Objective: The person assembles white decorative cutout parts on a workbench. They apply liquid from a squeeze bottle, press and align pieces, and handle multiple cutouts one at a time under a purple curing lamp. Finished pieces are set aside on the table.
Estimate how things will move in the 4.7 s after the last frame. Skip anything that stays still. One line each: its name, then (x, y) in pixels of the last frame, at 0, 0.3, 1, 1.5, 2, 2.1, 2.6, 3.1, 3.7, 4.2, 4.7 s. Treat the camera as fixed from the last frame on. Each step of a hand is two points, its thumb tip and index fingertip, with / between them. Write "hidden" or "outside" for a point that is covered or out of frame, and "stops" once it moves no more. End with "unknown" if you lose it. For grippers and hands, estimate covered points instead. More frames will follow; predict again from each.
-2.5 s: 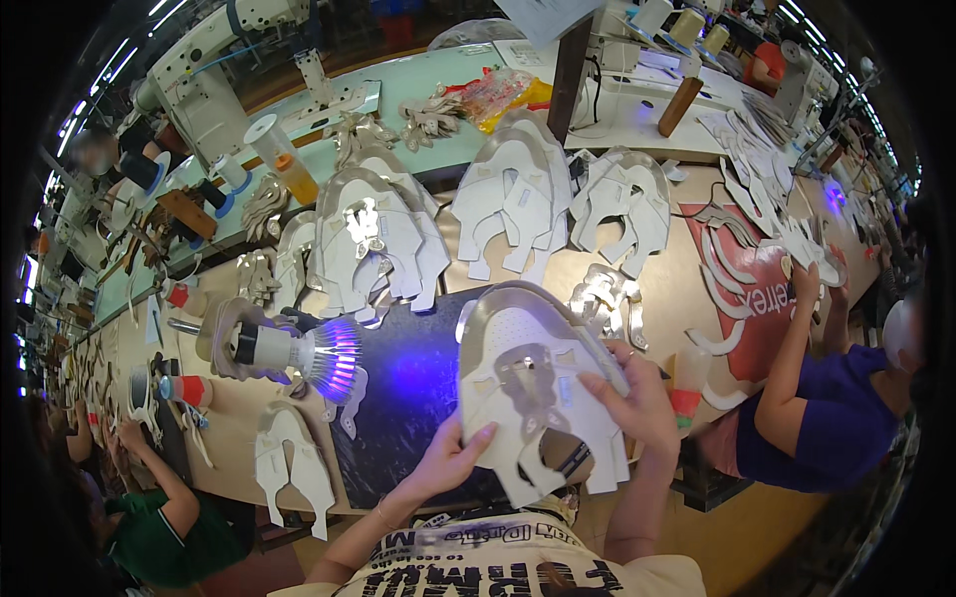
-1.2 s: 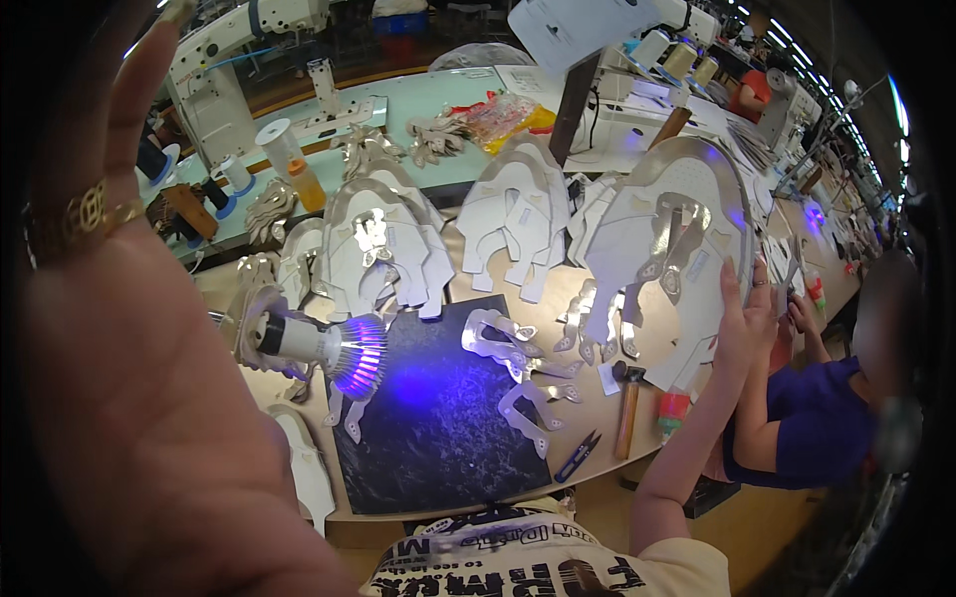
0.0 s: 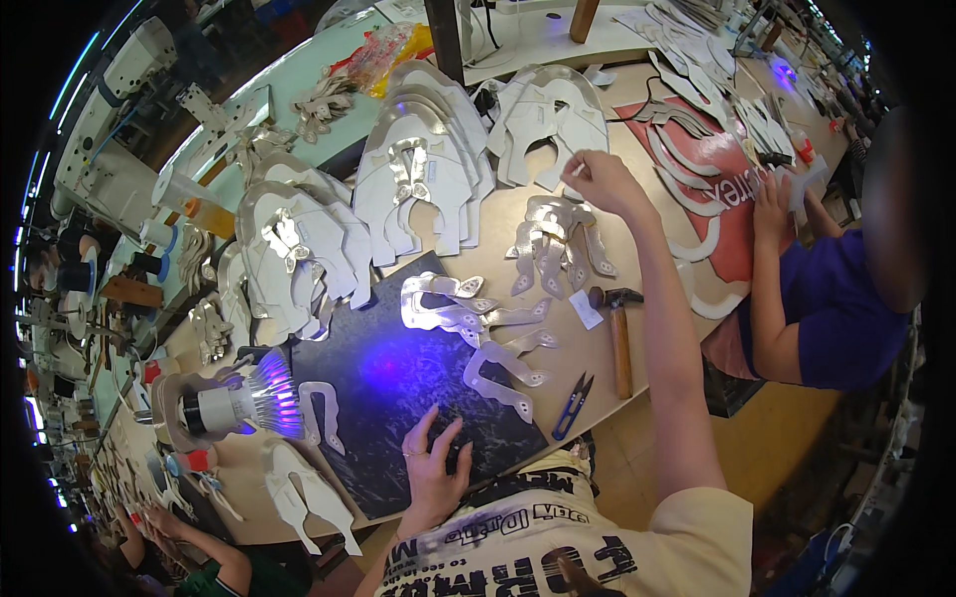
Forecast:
bunch of metallic U-shaped cutouts: (547, 246) (547, 246) (532, 254) (528, 267) stops
right hand: (562, 179)/(567, 170) (563, 213)/(570, 199) (551, 237)/(552, 224) (560, 261)/(556, 239) (570, 231)/(581, 213) (580, 227)/(584, 210) (593, 233)/(587, 230) (595, 234)/(591, 227) (595, 230)/(593, 214) (591, 235)/(589, 214) (588, 236)/(587, 217)

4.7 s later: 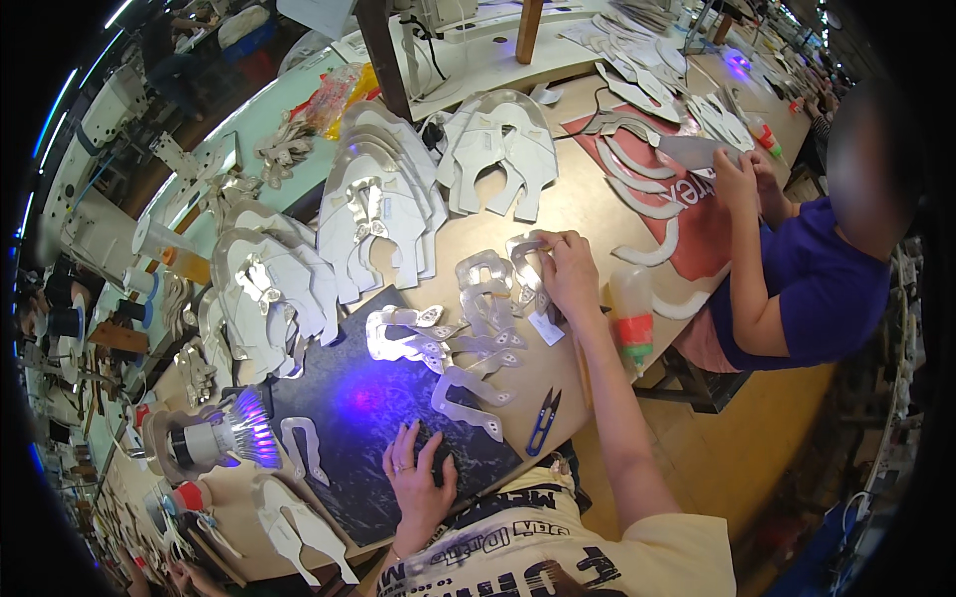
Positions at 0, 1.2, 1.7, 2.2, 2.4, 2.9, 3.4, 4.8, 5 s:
stack of white shoe uppers with grey rim: (499, 140) (499, 140) (499, 140) (499, 140) (499, 140) (496, 144) (481, 137) (599, 357) (400, 442)
bunch of metallic U-shaped cutouts: (527, 269) (531, 251) (528, 240) (530, 266) (541, 258) (551, 249) stops
left hand: (448, 461)/(438, 436) (465, 451)/(453, 426) (709, 557)/(728, 511) outside/(699, 579) outside/(690, 555) (491, 457)/(494, 430) (434, 453)/(431, 445) (457, 558)/(364, 479) (402, 527)/(361, 474)
right hand: (545, 254)/(542, 236) (562, 239)/(565, 221) (570, 225)/(572, 205) (553, 254)/(552, 229) (550, 238)/(557, 211) (531, 138)/(549, 127) (510, 165)/(508, 157) (638, 308)/(666, 247) (431, 427)/(426, 386)

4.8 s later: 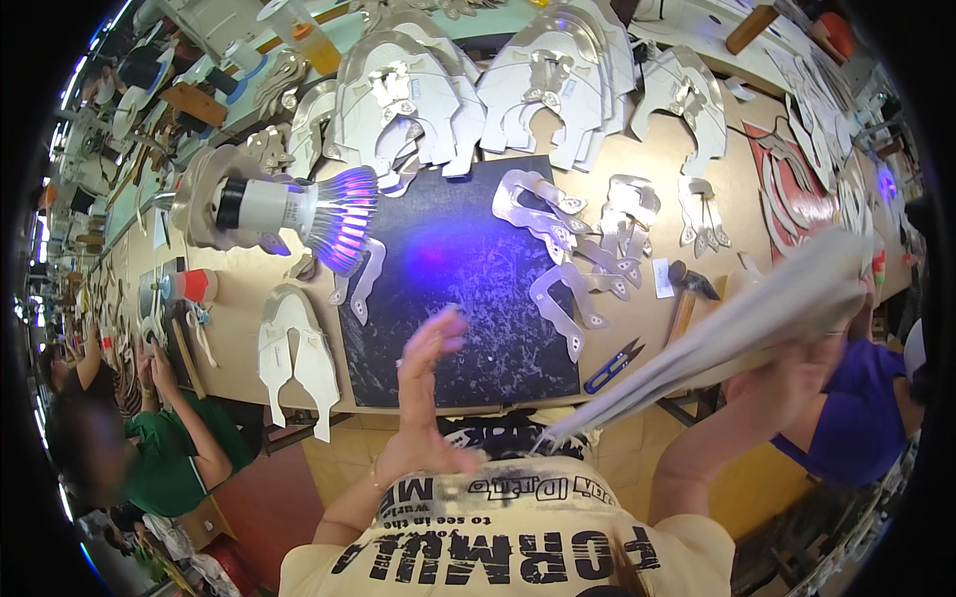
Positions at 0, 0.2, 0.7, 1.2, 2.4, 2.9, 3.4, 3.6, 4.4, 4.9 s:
stack of white shoe uppers with grey rim: (732, 328) (482, 312) (453, 316) stops
single metallic U-shaped cutout: hidden hidden hidden (625, 203) (757, 168) (723, 196) (678, 191) (676, 197) (679, 205) (685, 210)
left hand: (486, 467)/(434, 333) (436, 406)/(411, 328) (405, 342)/(367, 300) (607, 273)/(622, 224) (628, 277)/(630, 232) (654, 253)/(661, 203) (651, 213)/(648, 195) (654, 210)/(651, 193) (659, 204)/(659, 191) (659, 209)/(660, 197)
right hand: (784, 307)/(819, 274) (528, 312)/(541, 268) (651, 208)/(669, 189) (640, 220)/(644, 214) (774, 157)/(772, 159) (741, 192)/(736, 196) (680, 197)/(692, 173) (680, 200)/(695, 186) (688, 207)/(703, 194) (694, 208)/(708, 199)

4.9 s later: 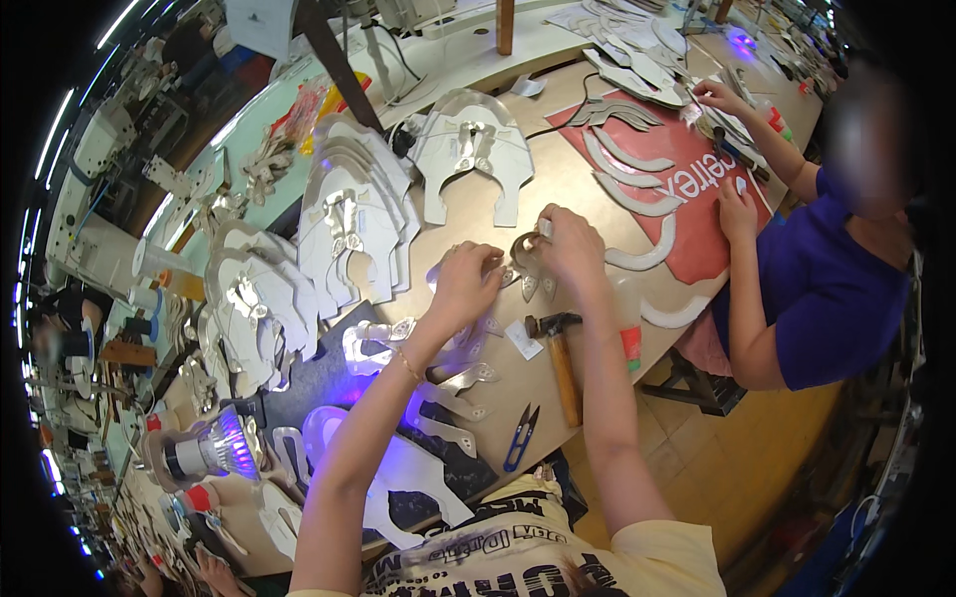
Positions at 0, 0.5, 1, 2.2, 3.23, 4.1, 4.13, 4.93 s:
single metallic U-shaped cutout: (529, 249) (536, 244) (525, 243) (517, 234) (417, 377) (367, 406) (369, 407) (414, 404)
left hand: (500, 269)/(497, 256) (501, 259)/(498, 251) (504, 260)/(500, 253) (469, 200)/(468, 202) (394, 373)/(402, 334) (367, 408)/(334, 377) (373, 410)/(337, 381) (418, 413)/(385, 397)
right hand: (535, 242)/(545, 223) (538, 235)/(545, 214) (536, 238)/(541, 216) (532, 251)/(541, 245) (418, 342)/(414, 296) (397, 408)/(383, 395) (399, 409)/(385, 394) (436, 397)/(430, 384)

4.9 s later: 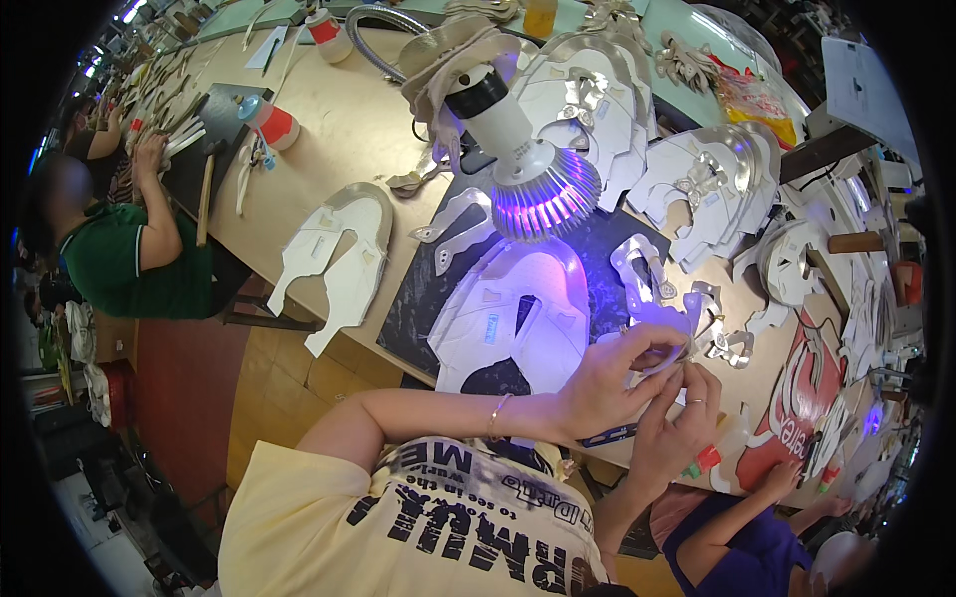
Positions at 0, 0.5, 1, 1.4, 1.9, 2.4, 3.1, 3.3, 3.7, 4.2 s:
single metallic U-shaped cutout: (666, 360) (621, 363) (511, 259) (518, 252) (516, 258) (516, 256) (515, 258) (516, 259) (507, 266) (501, 269)
left hand: (669, 370)/(674, 337) (591, 367)/(626, 341) (500, 273)/(497, 258) (516, 267)/(505, 258) (516, 269)/(514, 256) stops
right hand: (678, 373)/(686, 362) (648, 387)/(653, 376) (529, 263)/(528, 244) (533, 266)/(533, 248) (527, 272)/(527, 253) (531, 267)/(533, 252) (525, 270)/(527, 257) (529, 264)/(533, 255) (512, 295)/(501, 276) (500, 321)/(487, 291)

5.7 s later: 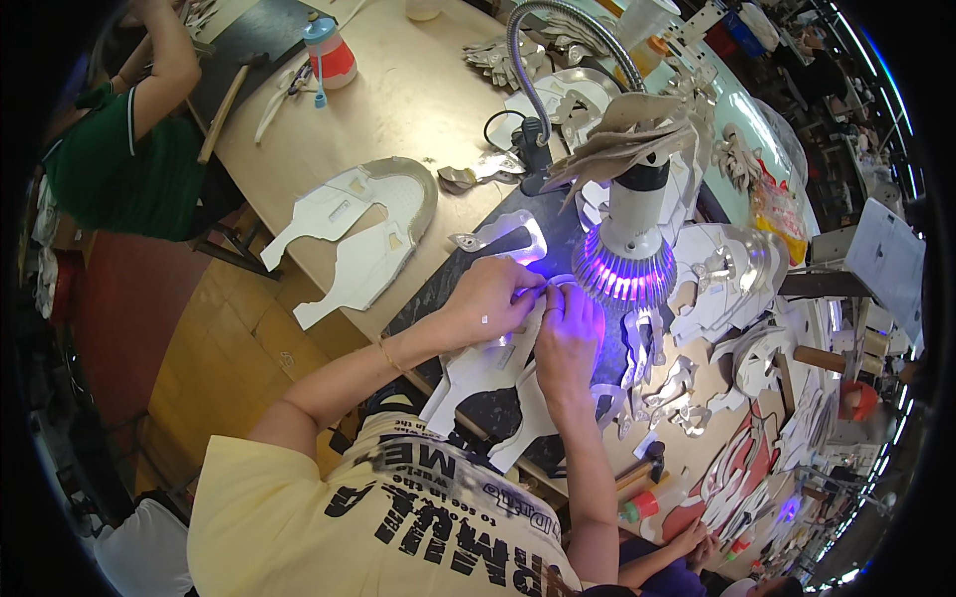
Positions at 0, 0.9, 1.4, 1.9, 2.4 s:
left hand: (528, 298)/(539, 283) (535, 298)/(540, 290) (540, 299)/(544, 289) (548, 301)/(550, 295) (548, 300)/(550, 292)

